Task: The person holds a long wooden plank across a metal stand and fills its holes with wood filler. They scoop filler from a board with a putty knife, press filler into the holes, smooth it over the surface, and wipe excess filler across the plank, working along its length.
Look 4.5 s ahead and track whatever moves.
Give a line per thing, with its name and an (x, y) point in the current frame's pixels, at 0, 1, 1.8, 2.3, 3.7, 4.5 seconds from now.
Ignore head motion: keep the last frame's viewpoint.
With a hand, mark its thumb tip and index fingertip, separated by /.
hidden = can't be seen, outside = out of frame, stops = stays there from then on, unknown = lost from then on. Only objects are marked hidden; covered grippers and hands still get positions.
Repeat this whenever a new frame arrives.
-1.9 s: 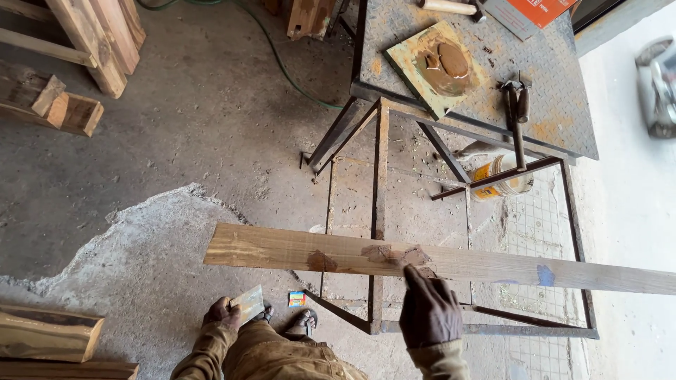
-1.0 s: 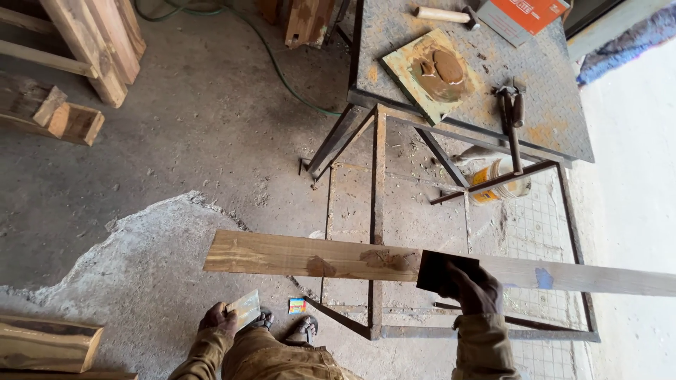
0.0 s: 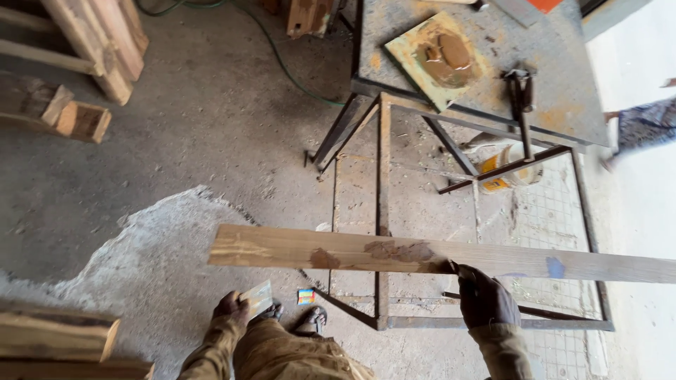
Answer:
dark metal putty scraper: (452, 268) (342, 255) (339, 267) (353, 252) (490, 287) (475, 267)
left hand: (248, 299)/(239, 299) (248, 303)/(240, 298) (245, 302)/(235, 296) (241, 306)/(231, 300) (246, 287)/(241, 283) (255, 296)/(249, 294)
right hand: (462, 274)/(462, 265) (357, 279)/(345, 253) (348, 283)/(337, 255) (357, 278)/(349, 249) (494, 295)/(495, 287) (484, 275)/(476, 263)

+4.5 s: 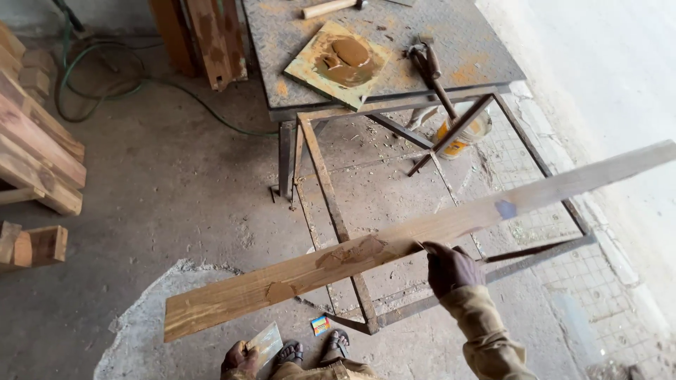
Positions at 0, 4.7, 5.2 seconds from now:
dark metal putty scraper: (425, 247) (492, 223) (466, 264)
right hand: (432, 252)/(426, 243) (507, 248)/(498, 225) (480, 275)/(473, 263)

